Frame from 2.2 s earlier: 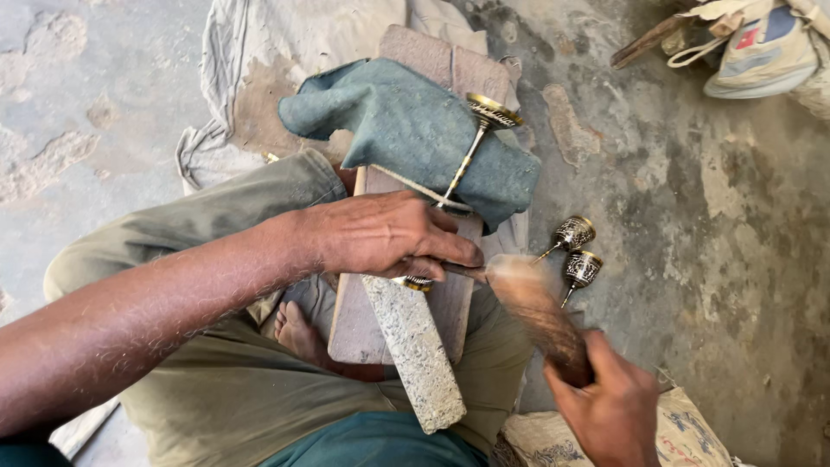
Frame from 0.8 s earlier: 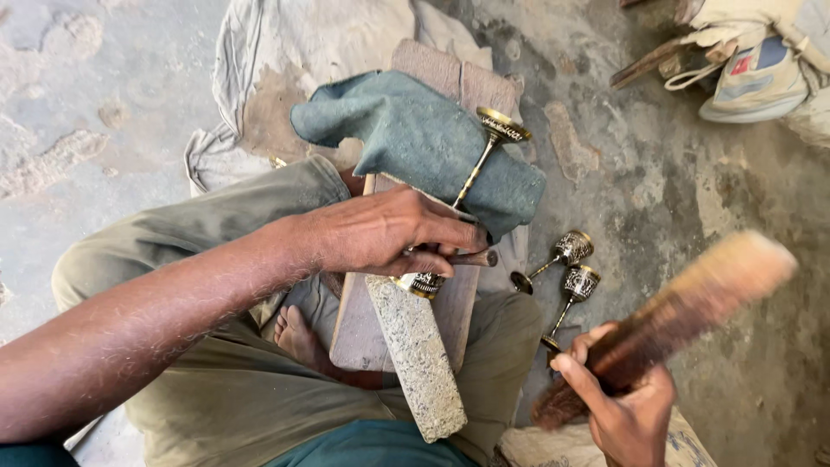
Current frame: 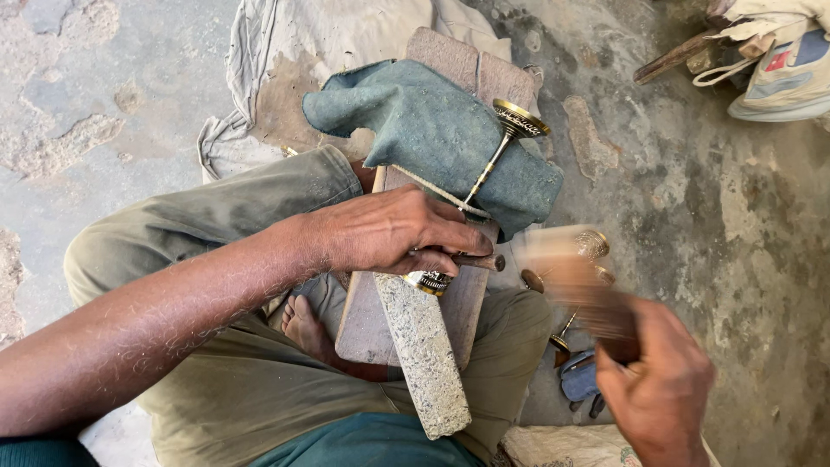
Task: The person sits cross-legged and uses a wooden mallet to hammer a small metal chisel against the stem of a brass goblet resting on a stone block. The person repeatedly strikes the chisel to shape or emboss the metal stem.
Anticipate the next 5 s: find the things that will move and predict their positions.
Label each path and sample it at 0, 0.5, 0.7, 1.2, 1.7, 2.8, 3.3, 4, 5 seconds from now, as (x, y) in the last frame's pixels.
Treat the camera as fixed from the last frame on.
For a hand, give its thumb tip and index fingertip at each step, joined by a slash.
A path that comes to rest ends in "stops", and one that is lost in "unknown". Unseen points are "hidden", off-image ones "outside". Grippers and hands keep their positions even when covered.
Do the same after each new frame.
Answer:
wooden mallet stick: (590, 293) (575, 286) (609, 290) (572, 277) (564, 277) (705, 286) (604, 191) (664, 303) (520, 274)
small metal chisel: (471, 261) (469, 260) (470, 255) (465, 253) (459, 254) (454, 253) (418, 207) (365, 179) (415, 253)
left hand: (452, 283)/(485, 255) (457, 279)/(487, 245) (456, 279)/(490, 240) (455, 277)/(487, 239) (451, 277)/(480, 241) (442, 275)/(475, 239) (426, 241)/(411, 213) (384, 222)/(372, 188) (416, 274)/(417, 238)
right hand: (598, 328)/(620, 294) (596, 330)/(619, 295) (602, 327)/(621, 295) (593, 327)/(608, 293) (598, 328)/(605, 295) (589, 305)/(609, 275) (599, 265)/(615, 225) (570, 286)/(598, 276) (578, 321)/(591, 275)

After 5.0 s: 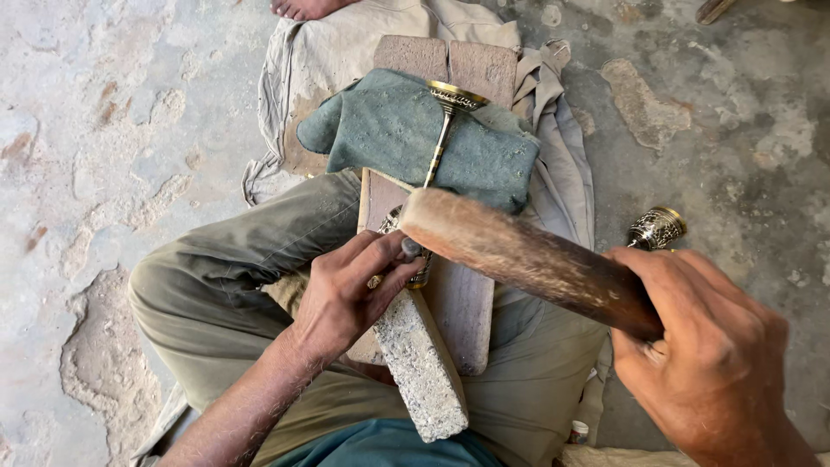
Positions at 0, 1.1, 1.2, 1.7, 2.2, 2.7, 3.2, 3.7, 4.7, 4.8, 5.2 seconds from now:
wooden mallet stick: (534, 262) (535, 256) (540, 261) (534, 262) (596, 246) (544, 272) (595, 234) (551, 242) (591, 239) (544, 269) (543, 272)
small metal chisel: (409, 250) (416, 249) (421, 248) (426, 248) (428, 252) (408, 236) (415, 237) (426, 238) (436, 245) (430, 248) (427, 252)
left hand: (414, 271)/(405, 234) (416, 278)/(415, 235) (417, 278)/(416, 237) (421, 277)/(425, 238) (423, 278)/(429, 239) (410, 267)/(411, 226) (417, 272)/(416, 226) (419, 271)/(423, 233) (424, 273)/(437, 232) stops
right hand: (621, 313)/(621, 253) (605, 307)/(616, 254) (607, 321)/(607, 264) (606, 304)/(610, 255) (612, 311)/(631, 264) (584, 322)/(585, 268) (618, 297)/(639, 248) (604, 298)/(610, 254) (612, 301)/(630, 254) (614, 308)/(622, 264) (610, 315)/(618, 267)

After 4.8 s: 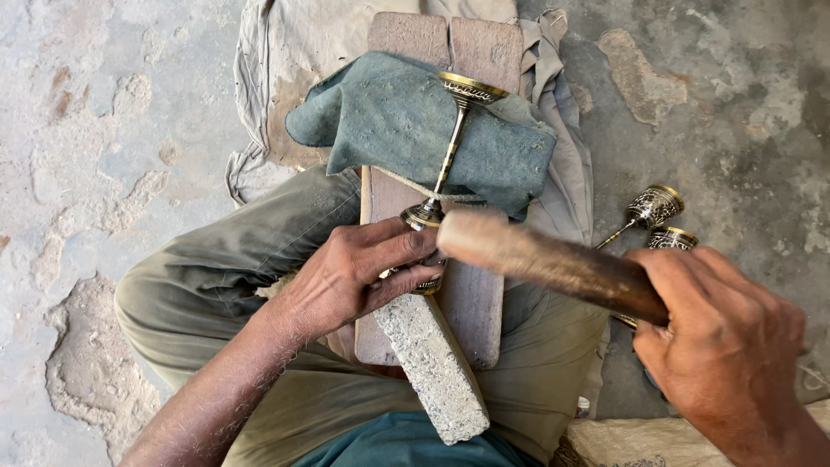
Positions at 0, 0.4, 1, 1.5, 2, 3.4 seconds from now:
wooden mallet stick: (558, 266) (556, 270) (549, 259) (566, 274) (516, 268) (519, 276)
small metal chisel: (436, 256) (433, 259) (412, 256) (395, 252) hidden (414, 252)
left hand: (432, 283)/(443, 240) (428, 282)/(438, 241) (418, 275)/(408, 243) (416, 276)/(398, 253) (415, 281)/(408, 255) (412, 273)/(422, 238)
right hand: (635, 305)/(642, 258) (631, 313)/(638, 263) (644, 289)/(647, 240) (596, 305)/(598, 252) (621, 303)/(615, 252) (587, 327)/(596, 282)

